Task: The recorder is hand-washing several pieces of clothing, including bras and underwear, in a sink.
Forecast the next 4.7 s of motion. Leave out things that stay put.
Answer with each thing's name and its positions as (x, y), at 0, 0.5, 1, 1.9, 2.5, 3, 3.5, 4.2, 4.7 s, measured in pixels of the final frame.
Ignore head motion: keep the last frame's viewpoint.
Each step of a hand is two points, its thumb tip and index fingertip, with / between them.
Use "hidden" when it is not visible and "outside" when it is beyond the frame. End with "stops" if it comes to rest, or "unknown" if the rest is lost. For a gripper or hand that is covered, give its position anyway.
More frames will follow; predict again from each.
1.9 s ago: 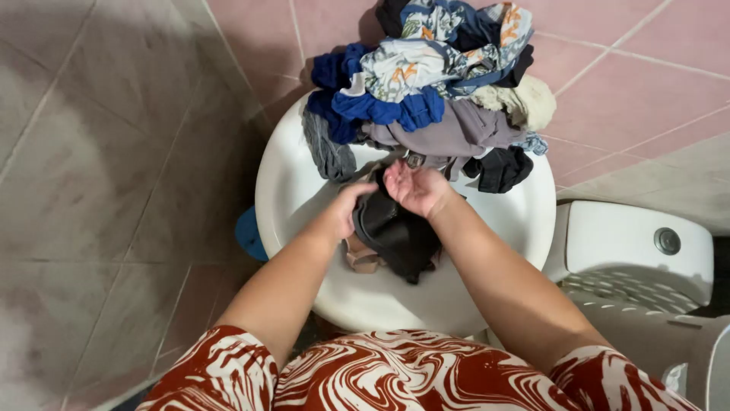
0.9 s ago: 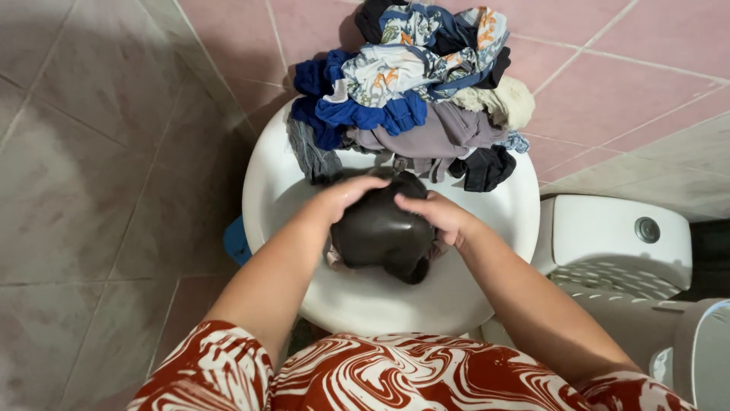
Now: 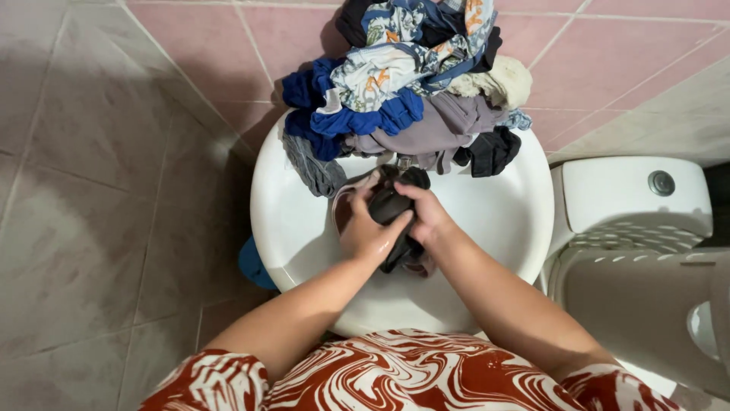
black bra: (396, 213) (406, 227) (400, 241) (402, 228) (400, 218) (419, 216) (405, 226) (419, 235) (420, 238)
left hand: (407, 213)/(368, 184) (407, 202)/(400, 201) (383, 219)/(378, 214) (383, 212)/(382, 205) (377, 211)/(368, 171) (384, 224)/(380, 185) (372, 220)/(365, 188) (403, 234)/(410, 203) (405, 235)/(408, 205)
right hand: (397, 185)/(385, 185) (412, 184)/(405, 189) (443, 217)/(429, 217) (407, 162)/(404, 158) (419, 194)/(415, 188) (386, 236)/(391, 204) (419, 176)/(409, 183) (411, 158)/(399, 158) (405, 165)/(395, 164)

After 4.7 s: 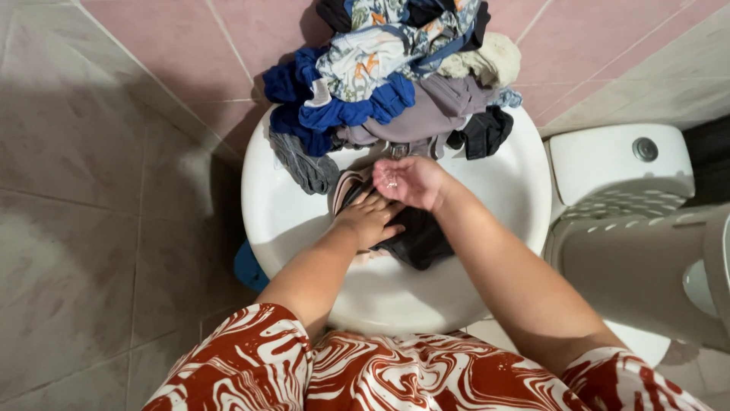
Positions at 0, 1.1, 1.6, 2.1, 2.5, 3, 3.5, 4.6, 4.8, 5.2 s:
black bra: (415, 232) (413, 233) (422, 219) (409, 209) (410, 203) (405, 199) (405, 200) (388, 196) (389, 194) (397, 204)
left hand: (400, 231)/(400, 200) (400, 230)/(404, 201) (404, 229)/(415, 204) (381, 197)/(386, 193) (378, 195)/(384, 190) (399, 246)/(406, 240) (406, 252)/(390, 256) (366, 195)/(364, 188) (365, 196)/(367, 189) (381, 206)/(374, 195)
right hand: (394, 160)/(383, 160) (396, 153)/(390, 152) (412, 165)/(399, 169) (496, 179)/(483, 178) (453, 208)/(447, 204) (445, 221)/(451, 216) (468, 156)/(455, 160) (390, 242)/(398, 243) (394, 215)/(397, 216) (427, 201)/(414, 209)

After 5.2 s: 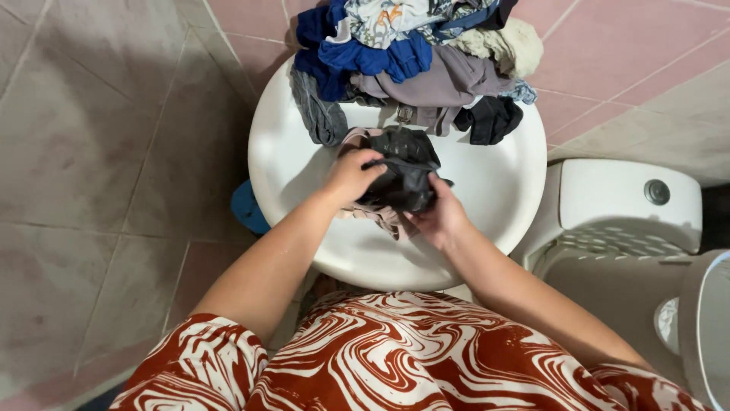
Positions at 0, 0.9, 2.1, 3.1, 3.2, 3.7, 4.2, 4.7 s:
black bra: (400, 171) (400, 182) (403, 193) (390, 190) (392, 186) (386, 189) (386, 191) (394, 188)
left hand: (384, 168)/(381, 158) (391, 166)/(383, 155) (380, 158)/(409, 168) (388, 157)/(370, 147) (390, 147)/(375, 132) (370, 150)/(362, 151) (400, 163)/(378, 144) (392, 167)/(385, 138)
right hand: (431, 175)/(416, 182) (429, 187)/(442, 157) (433, 182)/(425, 170) (405, 153)/(403, 136) (413, 148)/(393, 147) (412, 138)/(389, 146) (422, 164)/(411, 155) (422, 170)/(423, 142)

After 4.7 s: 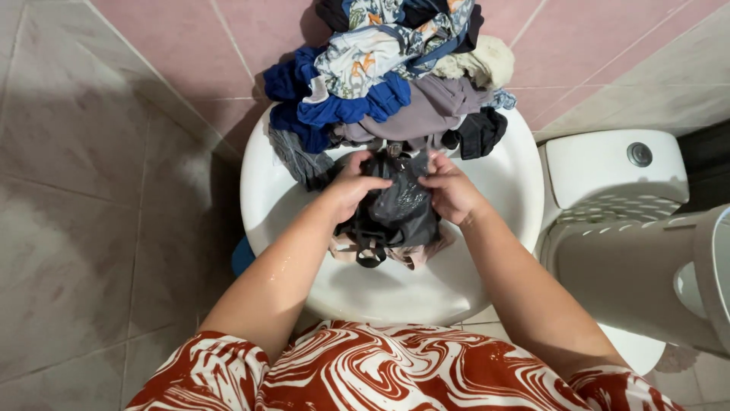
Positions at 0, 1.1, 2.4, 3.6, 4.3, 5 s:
black bra: (396, 203) (393, 207) (383, 213) (392, 211) (392, 206) (397, 207)
left hand: (390, 183)/(377, 156) (370, 206)/(365, 195) (351, 201)/(351, 177) (383, 182)/(390, 179) (380, 184)/(386, 181) (377, 152)/(379, 149)
right hand: (420, 181)/(415, 153) (417, 179)/(408, 177) (405, 224)/(400, 219) (435, 196)/(428, 178) (415, 172)/(402, 155) (414, 155)/(403, 164)

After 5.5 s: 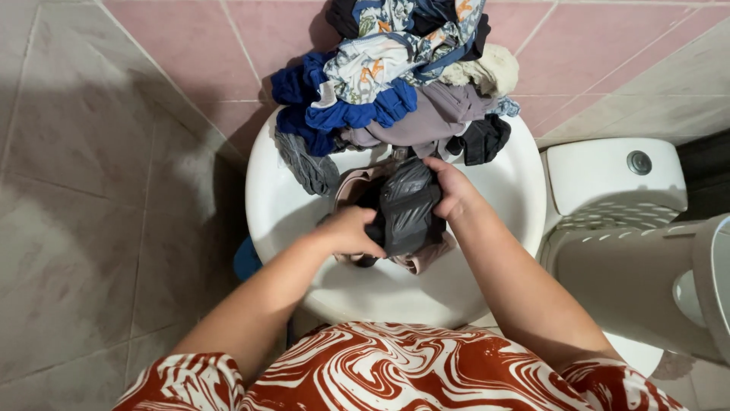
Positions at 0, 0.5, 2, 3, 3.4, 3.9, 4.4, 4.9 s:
black bra: (404, 209) (400, 205) (387, 200) (392, 208) (401, 198) (393, 208) (377, 207) (387, 222)
left hand: (380, 254)/(369, 220) (368, 154)/(363, 152) (374, 163)/(370, 174) (377, 178)/(365, 180) (399, 207)/(382, 179) (401, 198)/(399, 197) (366, 171)/(354, 181) (385, 178)/(393, 191)
right hand: (423, 158)/(410, 165) (428, 156)/(411, 164) (406, 171)/(399, 173) (408, 206)/(401, 192) (391, 177)/(405, 177) (450, 172)/(445, 172) (402, 163)/(378, 180) (396, 173)/(400, 171)

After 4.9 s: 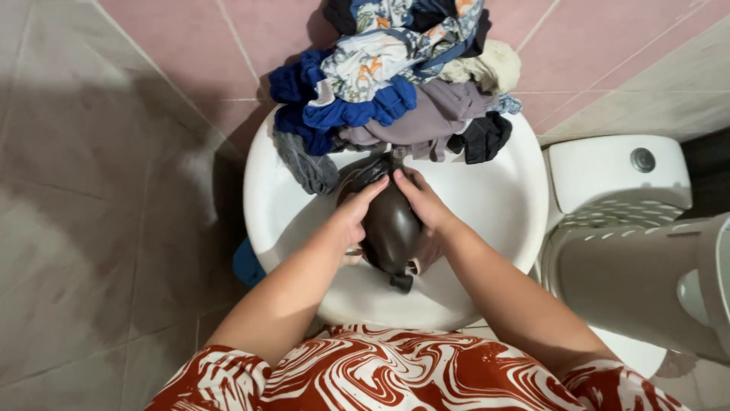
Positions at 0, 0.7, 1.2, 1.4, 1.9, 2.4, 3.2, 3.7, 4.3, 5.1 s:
black bra: (388, 220) (407, 225) (399, 227) (387, 190) (386, 199) (395, 195) (398, 198) (402, 191) (393, 209) (428, 144)
left hand: (386, 176)/(394, 189) (393, 191)/(393, 190) (386, 189)/(389, 186) (362, 170)/(376, 183) (360, 164)/(378, 174) (381, 173)/(390, 179) (382, 159)/(397, 168) (376, 155)/(386, 163) (391, 157)/(384, 161) (434, 100)/(428, 113)
right hand: (397, 171)/(400, 169) (404, 173)/(405, 183) (399, 185)/(382, 178) (419, 188)/(430, 164) (384, 187)/(384, 186) (394, 180)/(395, 173) (397, 163)/(396, 173) (426, 161)/(413, 169) (402, 163)/(381, 174) (437, 121)/(426, 127)

